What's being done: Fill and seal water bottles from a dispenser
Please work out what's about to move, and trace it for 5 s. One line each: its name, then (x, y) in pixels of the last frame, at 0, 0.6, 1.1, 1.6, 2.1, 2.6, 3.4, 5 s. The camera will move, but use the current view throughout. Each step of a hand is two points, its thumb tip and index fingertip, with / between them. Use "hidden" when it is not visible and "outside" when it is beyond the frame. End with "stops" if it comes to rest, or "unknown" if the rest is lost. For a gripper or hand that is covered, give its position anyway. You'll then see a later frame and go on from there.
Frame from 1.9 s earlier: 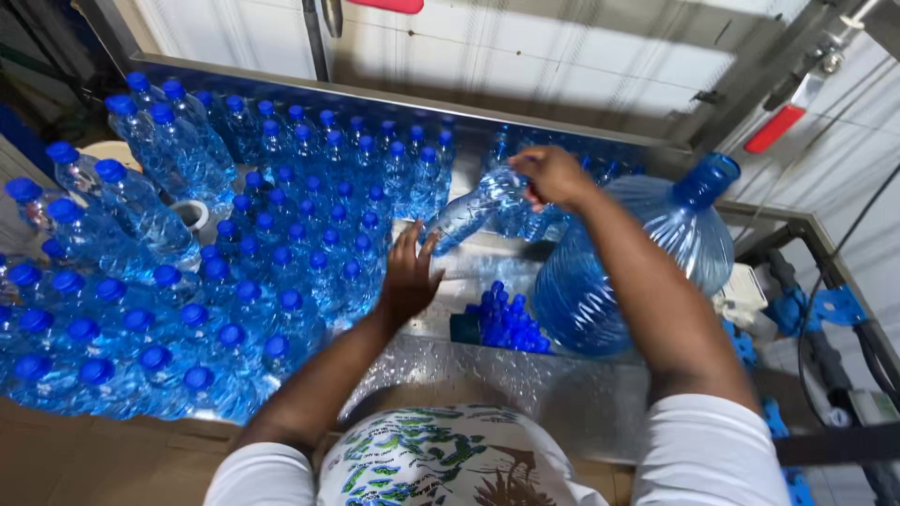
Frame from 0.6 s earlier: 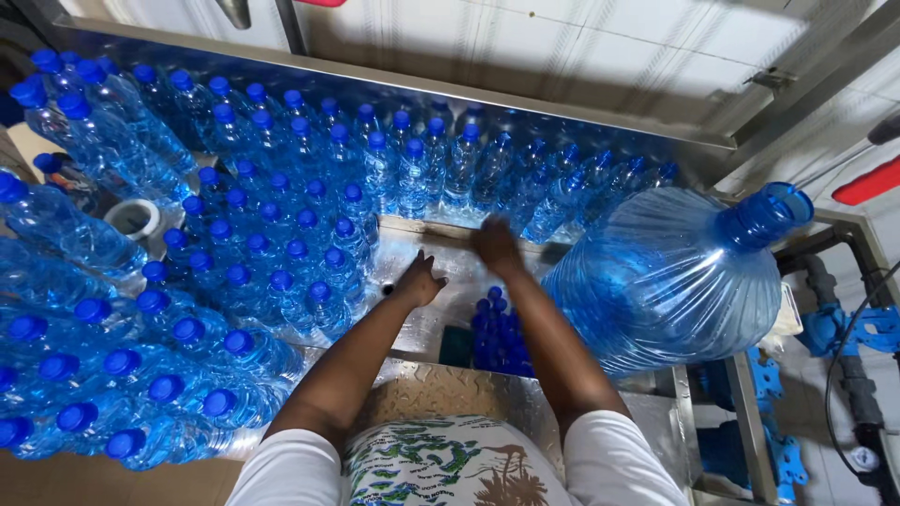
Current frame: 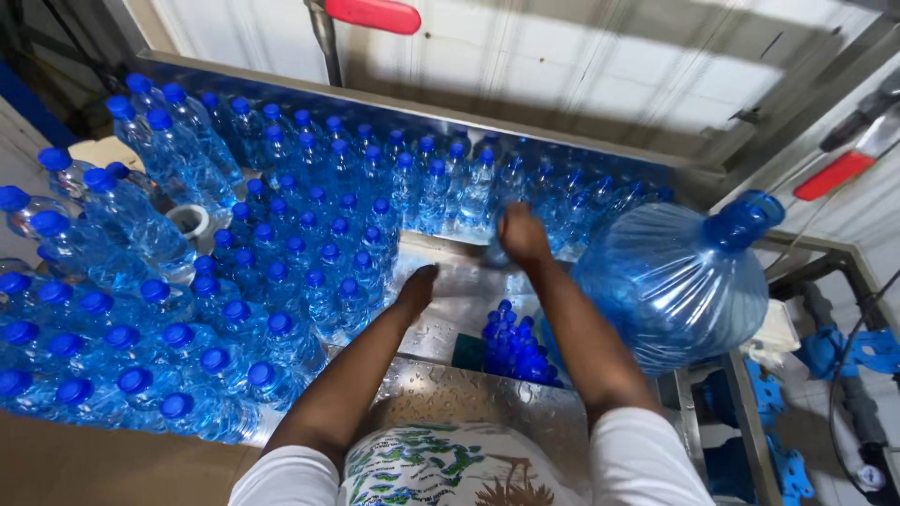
small clear water bottle: (502, 242) (452, 297) (447, 327) (473, 256) (465, 206) (469, 199) stops
small clear water bottle: hidden hidden hidden hidden hidden (559, 241) (557, 226) (456, 323)
left hand: (438, 260)/(432, 263) (401, 269)/(407, 280) (403, 286)/(401, 296) (443, 286)/(418, 250) (477, 251)/(472, 245) (470, 262)/(460, 245) (460, 287)/(457, 279) (425, 337)/(416, 319)
right hand: (499, 226)/(506, 219) (514, 289)/(513, 267) (496, 334)/(520, 308) (535, 214)/(527, 214) (444, 200)/(460, 189) (478, 329)/(483, 318) (568, 197)/(576, 193) (517, 289)/(512, 300)

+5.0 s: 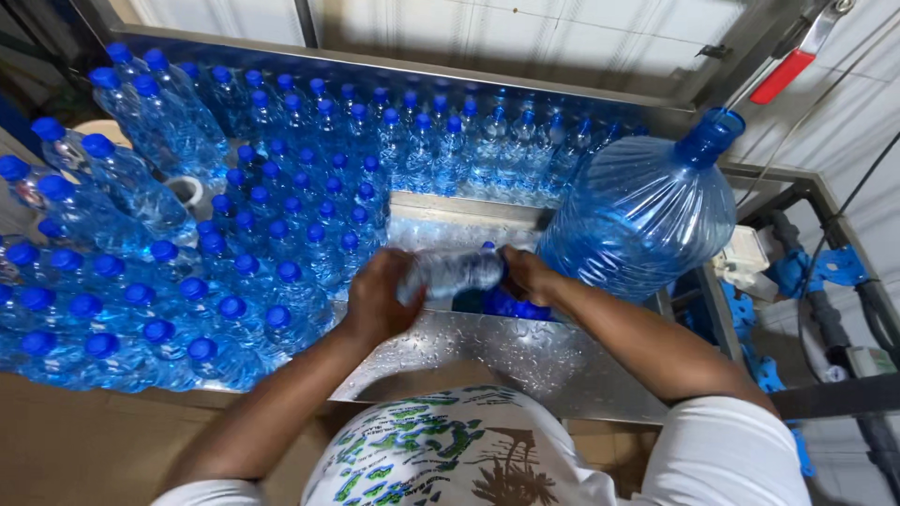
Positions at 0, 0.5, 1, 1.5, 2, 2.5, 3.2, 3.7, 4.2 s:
small clear water bottle: (453, 273) (414, 210) (406, 193) stops
small clear water bottle: hidden hidden (497, 170) (496, 163) (490, 176) (473, 267) (452, 280) (486, 280) (432, 209)
left hand: (425, 288)/(415, 273) (426, 259)/(425, 247) (451, 237)/(426, 222) (450, 253)/(429, 244) (448, 260)/(438, 253) (433, 260)/(430, 253) (411, 261)/(418, 269) (465, 323)/(467, 315) (418, 296)/(415, 270)
right hand: (507, 243)/(503, 255) (405, 200)/(416, 190) (480, 237)/(485, 237) (508, 135)/(512, 128) (499, 158)/(507, 150) (526, 246)/(516, 250) (518, 279)/(527, 275) (508, 241)/(511, 264) (425, 186)/(436, 181)

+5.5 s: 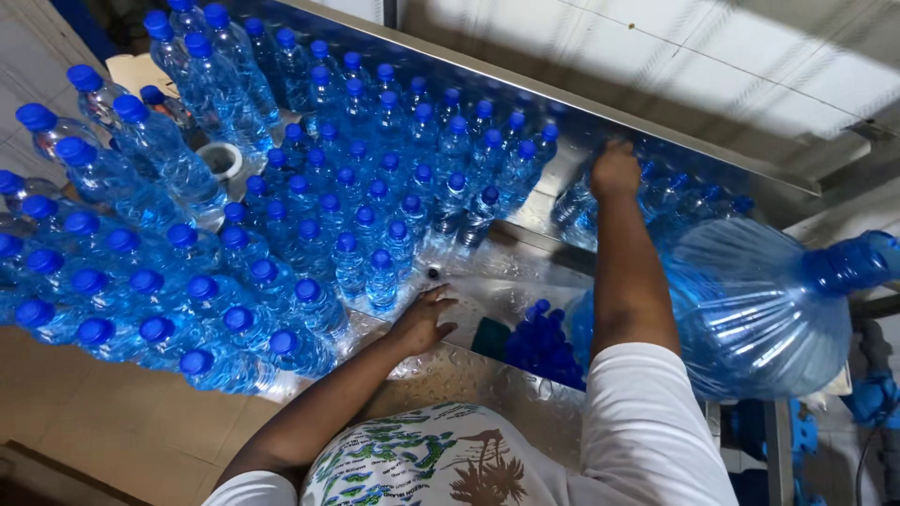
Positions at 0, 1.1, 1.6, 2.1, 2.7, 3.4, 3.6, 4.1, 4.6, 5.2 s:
small clear water bottle: (579, 197) (465, 326) (476, 309) (440, 259) (444, 236) stops
small clear water bottle: hidden (615, 209) (615, 209) (615, 209) (615, 209) (602, 210) (598, 214) (500, 291) (485, 327) (510, 309)
left hand: (454, 327)/(458, 302) (427, 307)/(423, 319) (428, 300)/(434, 297) (447, 309)/(457, 290) (459, 267)/(456, 259) (462, 323)/(463, 317) (458, 316)/(461, 309) (449, 258)/(460, 269) (448, 289)/(444, 296) (463, 291)/(469, 290)
right hand: (603, 156)/(609, 153) (525, 316)/(526, 313) (540, 299)/(541, 311) (444, 238)/(458, 225) (512, 350)/(501, 349) (629, 167)/(643, 157) (627, 166)/(634, 161) (559, 267)/(549, 265) (545, 312)/(557, 317) (561, 307)/(558, 313)

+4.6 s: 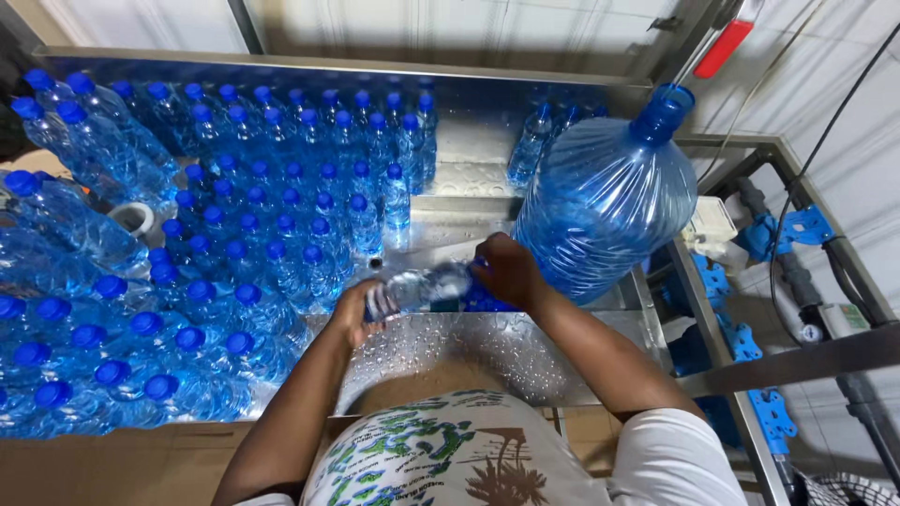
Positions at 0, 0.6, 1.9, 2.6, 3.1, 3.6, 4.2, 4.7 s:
small clear water bottle: (419, 290) (434, 266) (396, 230) stops
small clear water bottle: (529, 146) (529, 146) (529, 146) (521, 148) (432, 250) (424, 284) (413, 296) (424, 291)
left hand: (379, 271)/(380, 280) (388, 266)/(394, 262) (421, 274)/(421, 263) (418, 291)/(420, 275) (382, 265)/(395, 269) (369, 274)/(373, 284) (364, 284)/(359, 289) (400, 337)/(413, 326)
right hand: (468, 261)/(482, 262) (483, 254)/(484, 260) (478, 233)/(486, 229) (542, 104)/(551, 101) (473, 207)/(473, 204) (478, 256)/(473, 248) (467, 286)/(473, 263) (450, 240)/(469, 271)

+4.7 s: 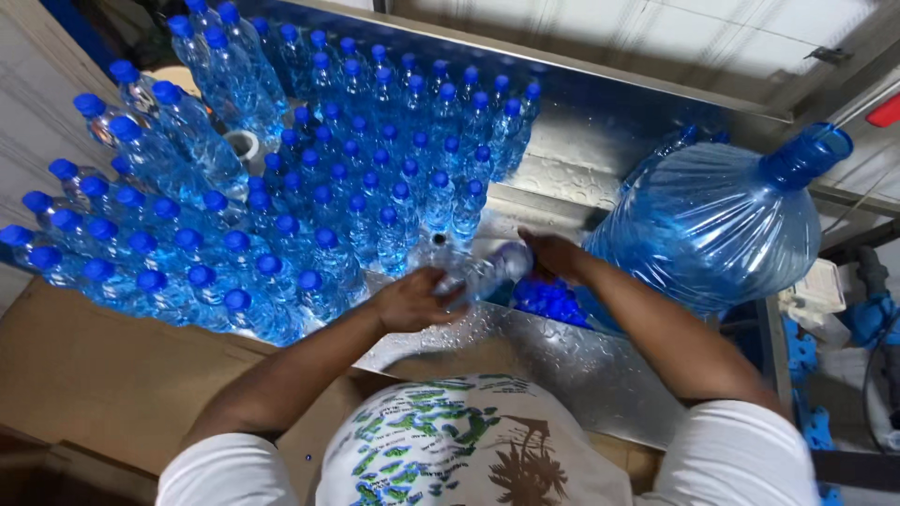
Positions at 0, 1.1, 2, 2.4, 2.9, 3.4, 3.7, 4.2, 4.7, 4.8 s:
small clear water bottle: (481, 274) (427, 228) stops
small clear water bottle: hidden hidden hidden hidden hidden (810, 213) (745, 374) (494, 296) (444, 290) (449, 294)
blue bottle cap: hidden hidden (766, 319) hidden hidden hidden hidden hidden (502, 256) (508, 267)
left hand: (448, 312)/(463, 305) (412, 287)/(430, 279) (547, 217)/(558, 224) (605, 141)/(607, 141) (574, 166)/(577, 170) (510, 252)/(519, 252) (488, 290)/(495, 293) (437, 269)/(445, 274) (394, 284)/(401, 291) (399, 288)/(409, 293)
right hand: (518, 231)/(528, 267) (524, 305)/(532, 297) (750, 297)/(761, 300) (739, 147)/(738, 133) (696, 137)/(689, 124) (856, 202)/(867, 194) (799, 335)/(804, 342) (549, 283)/(533, 268) (496, 276)/(505, 253) (504, 292)/(518, 258)

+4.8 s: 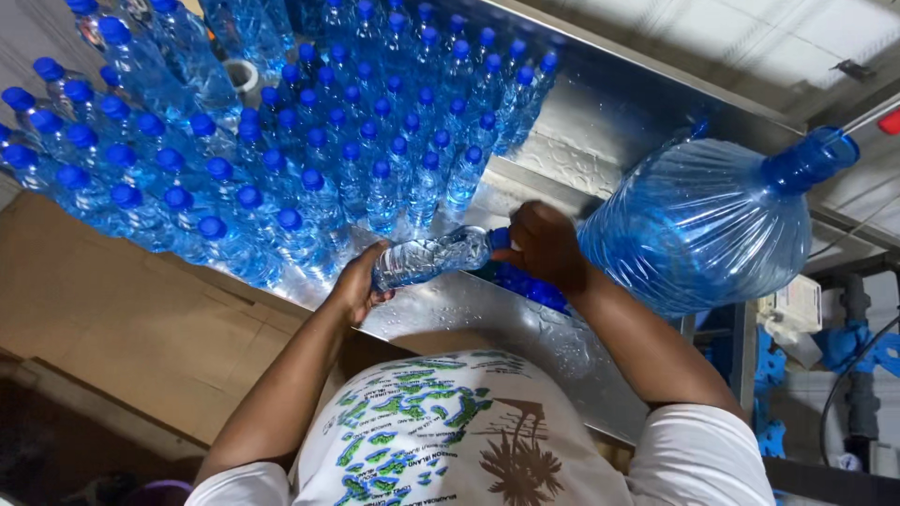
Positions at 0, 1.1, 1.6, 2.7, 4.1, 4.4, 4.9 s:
small clear water bottle: (435, 256) (444, 274) (399, 244) (364, 233) stops
small clear water bottle: (689, 134) (689, 134) (689, 134) (689, 134) (689, 134) (679, 169) (603, 155)
blue bottle cap: (499, 238) (504, 275) (447, 216) (360, 206) stops
left hand: (386, 243)/(395, 250) (407, 236)/(406, 252) (382, 282)/(375, 260) (377, 304)/(380, 298) (303, 325)/(240, 292) unknown
right hand: (490, 260)/(510, 229) (497, 279)/(516, 272) (436, 217)/(438, 218) (461, 194)/(480, 178) (589, 168)/(612, 185) (656, 174)/(692, 208) (614, 172)/(613, 169)

